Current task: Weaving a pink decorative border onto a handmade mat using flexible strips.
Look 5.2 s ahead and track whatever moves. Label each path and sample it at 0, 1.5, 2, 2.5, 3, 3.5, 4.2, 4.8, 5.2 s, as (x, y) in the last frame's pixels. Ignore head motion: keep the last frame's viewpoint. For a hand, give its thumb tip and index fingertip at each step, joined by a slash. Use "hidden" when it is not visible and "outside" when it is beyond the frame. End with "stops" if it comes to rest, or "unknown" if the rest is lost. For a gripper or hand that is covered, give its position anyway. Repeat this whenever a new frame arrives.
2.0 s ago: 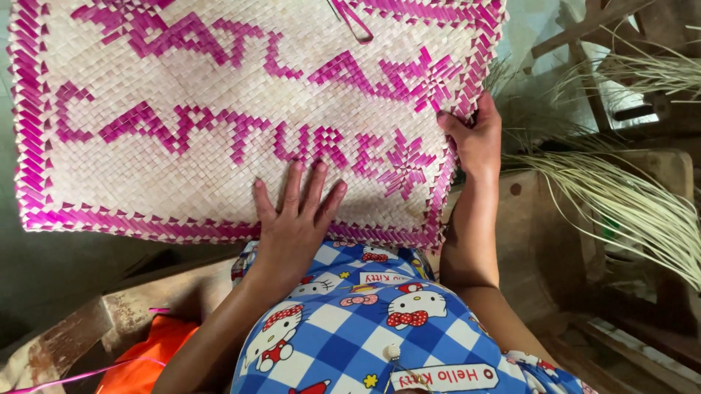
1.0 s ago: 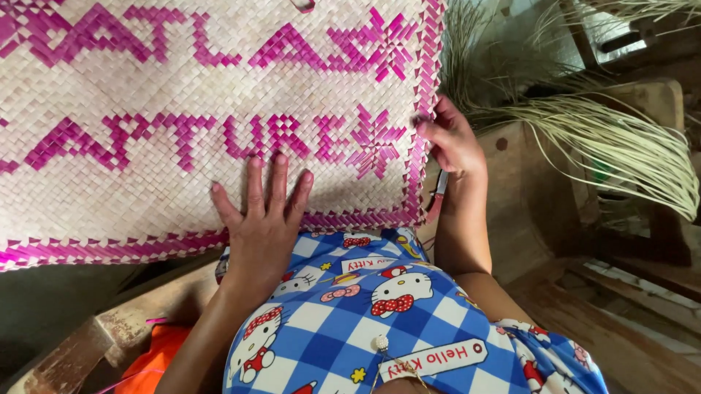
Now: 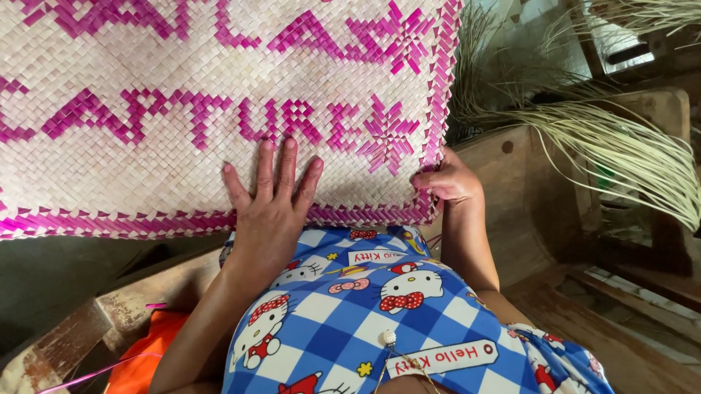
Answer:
woven cream mat with pink lettering and border: (210, 93) (206, 82) (210, 81) (200, 83) (208, 92) (207, 89) (207, 79) (200, 78) (197, 78)
left hand: (282, 206)/(319, 162) (281, 206)/(317, 160) (282, 204)/(318, 161) (273, 224)/(314, 172) (277, 105)/(292, 79) outside outside outside outside
right hand: (415, 186)/(412, 151) (425, 73)/(465, 23) (438, 41)/(463, 1) (440, 21)/outside outside outside (318, 5)/outside outside outside

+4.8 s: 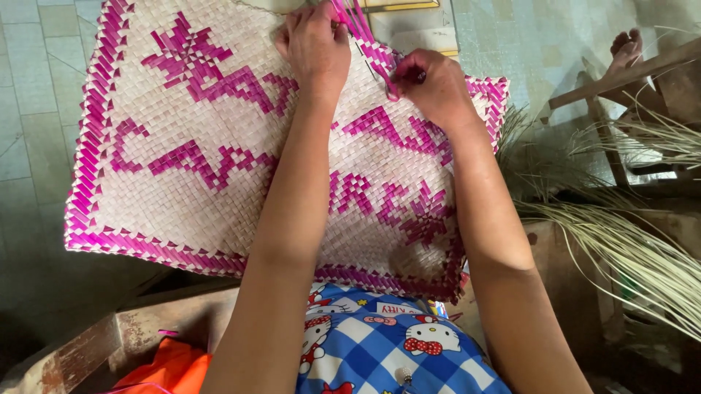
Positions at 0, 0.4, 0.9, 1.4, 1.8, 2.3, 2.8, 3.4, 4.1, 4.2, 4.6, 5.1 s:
long pink weaving strip: (370, 49) (368, 40) (372, 60) (376, 64) (373, 56) (385, 78) (383, 72) (378, 72) (382, 77) (382, 78) (382, 77) (385, 82)
left hand: (343, 32)/(340, 19) (360, 33)/outside (364, 40)/outside (355, 31)/(355, 30) (355, 41)/(344, 13) (358, 41)/(349, 34) (363, 35)/(358, 22) (362, 34)/(355, 30) (364, 31)/(360, 30) (362, 33)/(358, 30) (366, 47)/(353, 16) (362, 36)/(358, 15)
right hand: (396, 84)/(395, 80) (381, 71)/(374, 69) (407, 105)/(403, 113) (391, 79)/(388, 68) (381, 79)/(380, 82) (426, 119)/(415, 127) (372, 30)/(365, 26) (374, 25)/(368, 16) (374, 30)/(366, 29) (390, 25)/(383, 25) (387, 91)/(400, 97) (394, 109)/(412, 122)

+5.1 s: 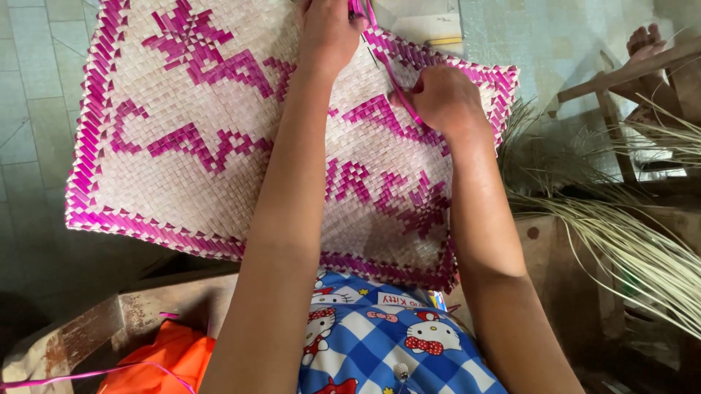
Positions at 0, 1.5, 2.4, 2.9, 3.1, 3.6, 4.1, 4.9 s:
long pink weaving strip: (388, 68) (389, 72) (394, 78) stops
left hand: (365, 19)/outside (366, 29)/(357, 7) (364, 26)/(364, 24) (351, 38)/(357, 20) (366, 32)/(364, 15) (364, 16)/(359, 22) (368, 17)/(363, 18) (367, 24)/(358, 25)
right hand: (394, 94)/(413, 108) (388, 24)/(380, 26) (382, 28)/(376, 24) (373, 26)/(373, 11) (393, 22)/(391, 22) (385, 81)/(400, 93) (391, 65)/(397, 91) (396, 81)/(409, 106)

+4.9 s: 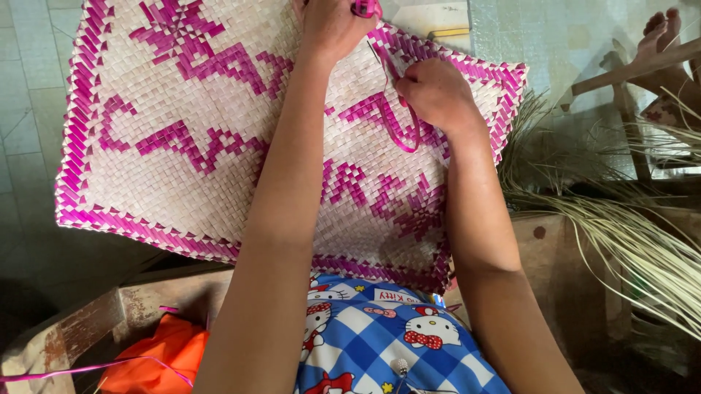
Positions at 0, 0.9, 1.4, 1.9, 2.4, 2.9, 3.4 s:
left hand: (368, 16)/(358, 18) (371, 20)/(368, 10) (347, 26)/(358, 23) (359, 19)/(360, 18) (351, 15)/(353, 28) (357, 13)/(352, 24) (371, 15)/(364, 18)
right hand: (397, 80)/(410, 107) (396, 76)/(409, 103) (380, 19)/(376, 20) (380, 20)/(378, 26) (376, 18)/(378, 17) (378, 18)/(376, 24) (387, 18)/(377, 23)

